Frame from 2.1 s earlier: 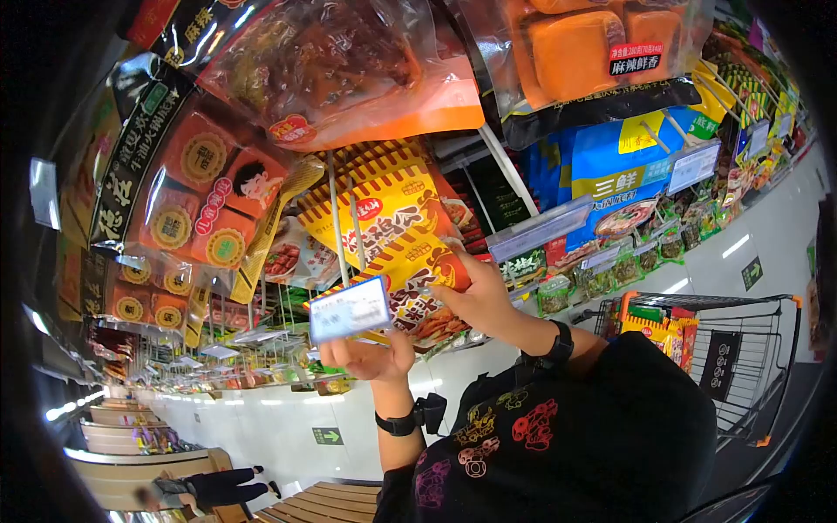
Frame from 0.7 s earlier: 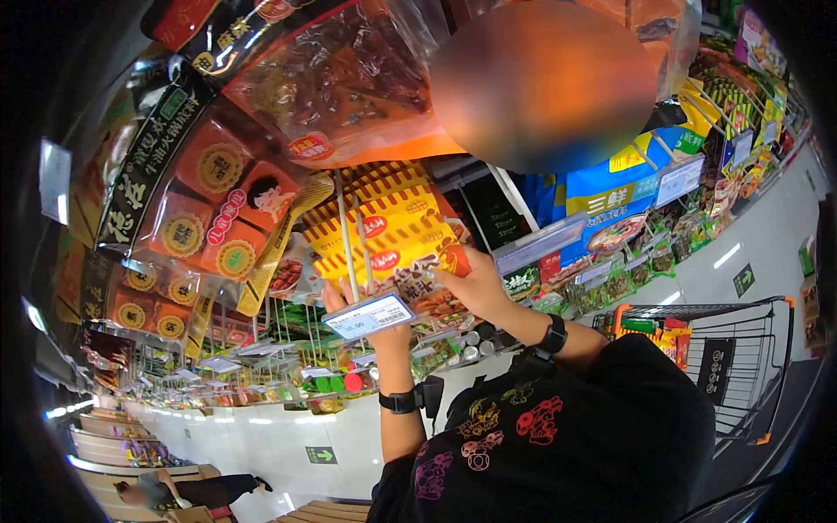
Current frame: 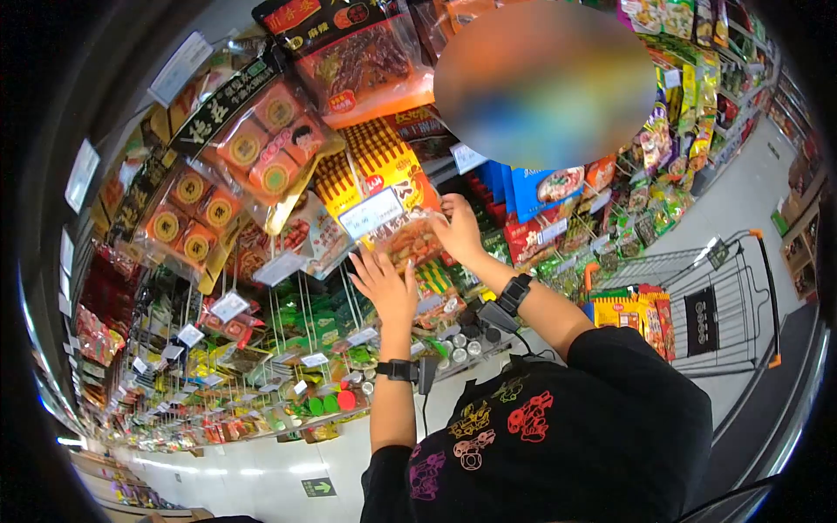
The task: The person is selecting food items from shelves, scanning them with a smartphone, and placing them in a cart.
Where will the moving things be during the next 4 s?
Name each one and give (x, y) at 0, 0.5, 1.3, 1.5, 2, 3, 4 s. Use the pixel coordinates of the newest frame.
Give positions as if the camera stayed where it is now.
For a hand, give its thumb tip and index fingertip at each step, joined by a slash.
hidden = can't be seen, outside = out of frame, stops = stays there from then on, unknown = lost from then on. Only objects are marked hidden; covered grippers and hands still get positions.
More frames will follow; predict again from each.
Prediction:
yellow chicken seasoning packet: (394, 225) (386, 210) stops
yellow chicken seasoning packet: (625, 318) (625, 318) (609, 336) (607, 338) (626, 331) (466, 375) (413, 257)
left hand: (408, 264)/(377, 244) (521, 392)/(521, 385) (602, 340)/(586, 338) (604, 345)/(585, 345) (629, 326)/(620, 330) (457, 405)/(484, 396) (352, 242)/(350, 233)
right hand: (433, 214)/(445, 201) (536, 370)/(535, 366) (639, 340)/(642, 340) (641, 341)/(642, 339) (655, 320)/(652, 328) (499, 360)/(477, 358) (425, 225)/(422, 219)

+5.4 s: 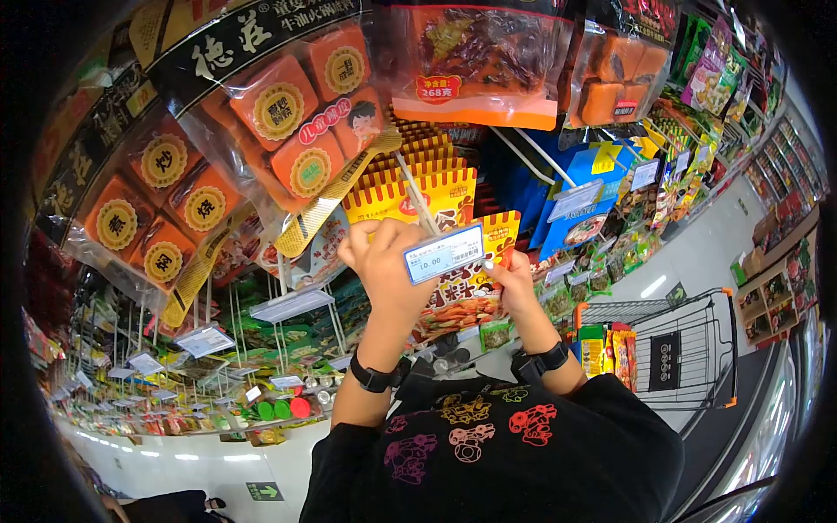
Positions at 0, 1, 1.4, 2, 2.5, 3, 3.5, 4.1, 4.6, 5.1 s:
yellow chicken seasoning packet: (460, 281) (458, 284) (459, 285) (460, 285) (457, 287) (451, 285) (440, 280) (419, 228) (424, 253) (424, 253)
blue-edged price tag holder: (443, 254) (444, 251) (442, 253) (438, 252) (440, 253) (441, 238) (441, 254) (567, 198) stops
left hand: (441, 248)/(426, 243) (434, 259)/(420, 244) (430, 250)/(420, 240) (439, 250)/(424, 246) (442, 254)/(424, 245) (418, 249)/(414, 235) (412, 255)/(390, 217) (412, 270)/(384, 238) (491, 334)/(490, 317) (608, 382)/(607, 376)
right hand: (484, 265)/(478, 254) (481, 270)/(473, 259) (481, 267)/(472, 258) (481, 268)/(475, 261) (478, 266)/(470, 258) (480, 270)/(473, 260) (465, 250)/(460, 241) (447, 225)/(458, 212) (514, 319)/(520, 311) (629, 365)/(628, 369)

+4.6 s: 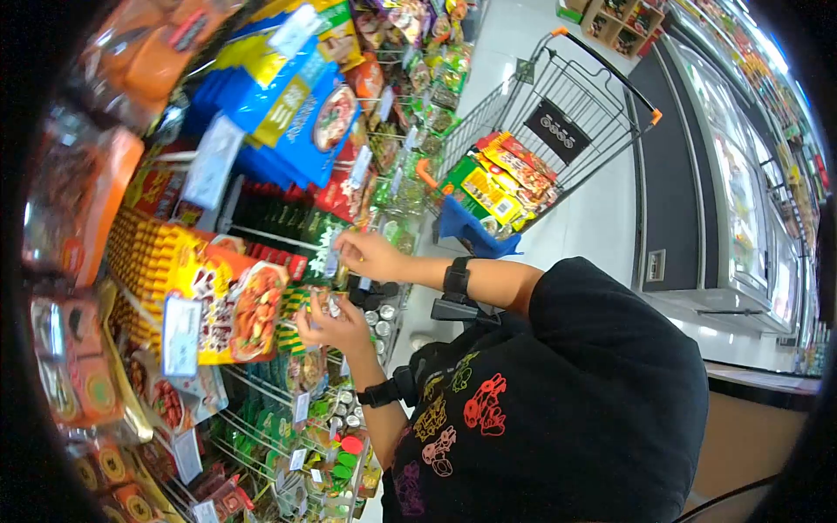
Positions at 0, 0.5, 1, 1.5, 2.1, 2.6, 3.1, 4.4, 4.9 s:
yellow chicken seasoning packet: (518, 171) (523, 141) (518, 148) (536, 125) (539, 87) (603, 228) (609, 478) (307, 336) (204, 415)
green and yellow packet: (487, 192) (488, 173) (480, 191) stops
left hand: (331, 300)/(309, 294) (515, 199)/(509, 194) (522, 189)/(519, 192) (533, 170)/(533, 176) (505, 150)/(494, 141) (533, 294)/(476, 285) (522, 432)/(462, 443) (278, 350)/(263, 310) (209, 355)/(200, 353)
right hand: (342, 262)/(341, 250) (521, 167)/(525, 170) (526, 185)/(528, 185) (544, 146)/(548, 149) (576, 108)/(569, 111) (552, 180)/(540, 193) (546, 296)/(550, 280) (374, 257)/(344, 240) (292, 307)/(277, 278)

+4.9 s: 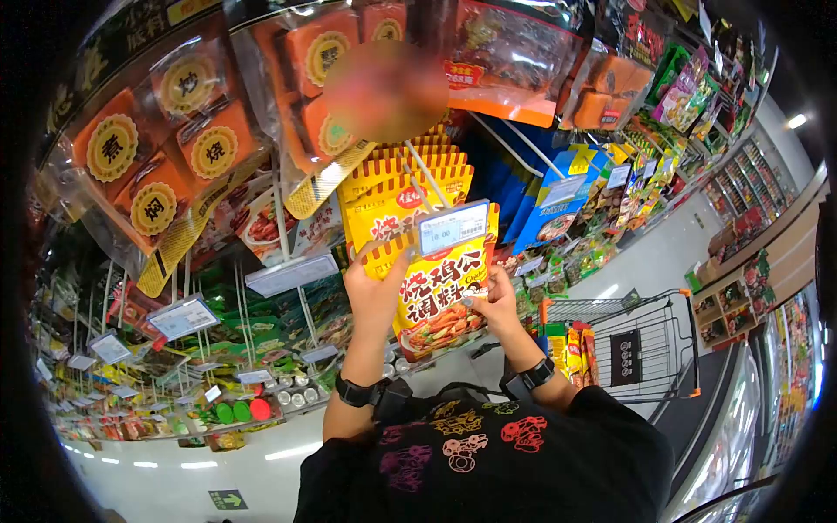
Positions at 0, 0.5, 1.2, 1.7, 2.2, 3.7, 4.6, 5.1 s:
yellow chicken seasoning packet: (438, 288) (444, 278) (440, 276) (442, 275) (421, 263) (414, 248) stops
left hand: (405, 254)/(394, 244) (405, 253)/(393, 248) (406, 239)/(388, 226) (400, 241)/(383, 228) (385, 214)/(364, 204) (690, 437)/(710, 437) outside (593, 386)/(592, 381)
right hand: (466, 299)/(478, 273) (467, 288)/(478, 259) (464, 281)/(475, 254) (465, 281)/(471, 255) (449, 262)/(455, 244) (510, 346)/(513, 327) (553, 421)/(552, 414) (579, 397)/(577, 395)

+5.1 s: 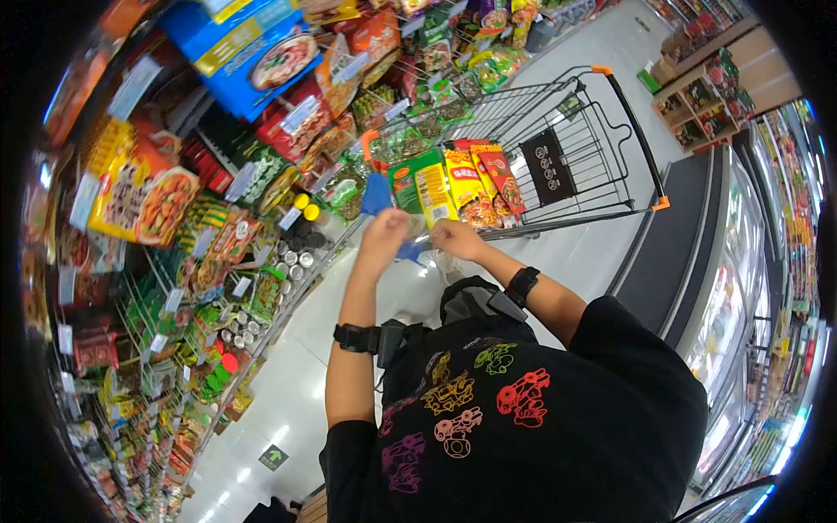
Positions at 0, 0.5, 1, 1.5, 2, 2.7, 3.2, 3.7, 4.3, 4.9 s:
bunch of red spice packets: hidden hidden hidden (482, 177) (482, 177) (481, 175) (478, 178) (482, 166) (514, 131) (533, 78)
red seasoning packet with yellow trim: (501, 179) (501, 179) (501, 179) (507, 164) (526, 167) (526, 167) (526, 167) (526, 167) hidden hidden
yellow packet with red label: (468, 190) (468, 190) (468, 190) (503, 163) (513, 170) (511, 157) (511, 157) (511, 157) hidden hidden
green and yellow packet: (426, 190) (427, 186) (430, 182) (429, 180) (427, 181) (426, 177) (426, 179) (427, 177) (437, 160) hidden
left hand: (407, 227)/(409, 219) (451, 228)/(446, 230) (444, 214)/(418, 202) (476, 217)/(472, 196) (475, 216)/(461, 200) (473, 210)/(459, 195) (477, 211)/(463, 200) (476, 211)/(463, 202) (479, 166)/(475, 172) (436, 112)/(460, 105)
right hand: (436, 240)/(434, 238) (455, 231)/(454, 229) (453, 203)/(439, 189) (509, 184)/(511, 183) (491, 199)/(503, 195) (488, 188)/(491, 191) (482, 189)/(491, 198) (492, 184)/(498, 187) (540, 159)/(538, 156) (545, 110)/(548, 90)

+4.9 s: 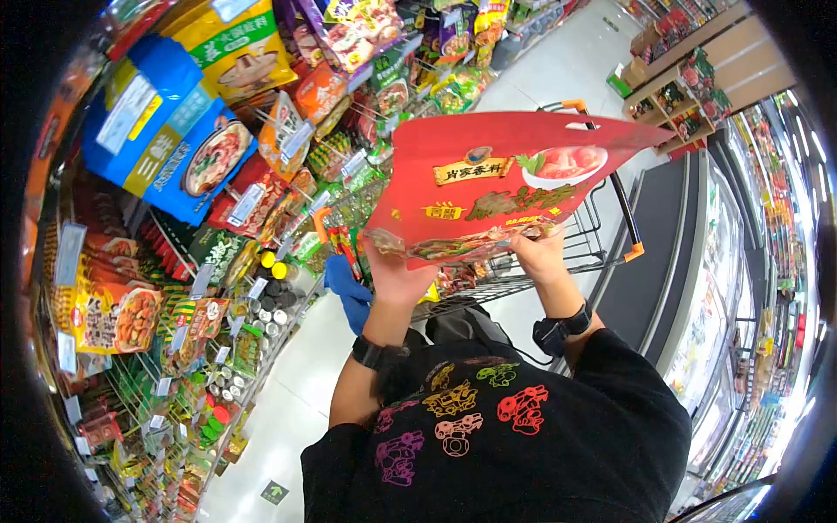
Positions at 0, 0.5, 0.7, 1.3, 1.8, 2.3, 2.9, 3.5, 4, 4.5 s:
bunch of red spice packets: (490, 190) (424, 210) (439, 182) (455, 200) (439, 210) (457, 175) (492, 169) (517, 154) (512, 123) (515, 131)
left hand: (381, 232)/(409, 209) (365, 220)/(404, 199) (375, 207)/(400, 194) (432, 226)/(433, 215) (420, 235)/(417, 219) (434, 213)/(423, 183) (462, 187)/(458, 168) (475, 219)/(482, 208) (467, 183)/(456, 166) (468, 186)/(453, 167)
right hand: (503, 238)/(508, 208) (460, 251)/(460, 222) (483, 226)/(480, 212) (497, 194)/(488, 194) (493, 190)/(487, 198) (535, 156)/(495, 151) (504, 166)/(489, 157) (528, 178)/(497, 173) (600, 132)/(559, 111) (569, 138)/(549, 118)

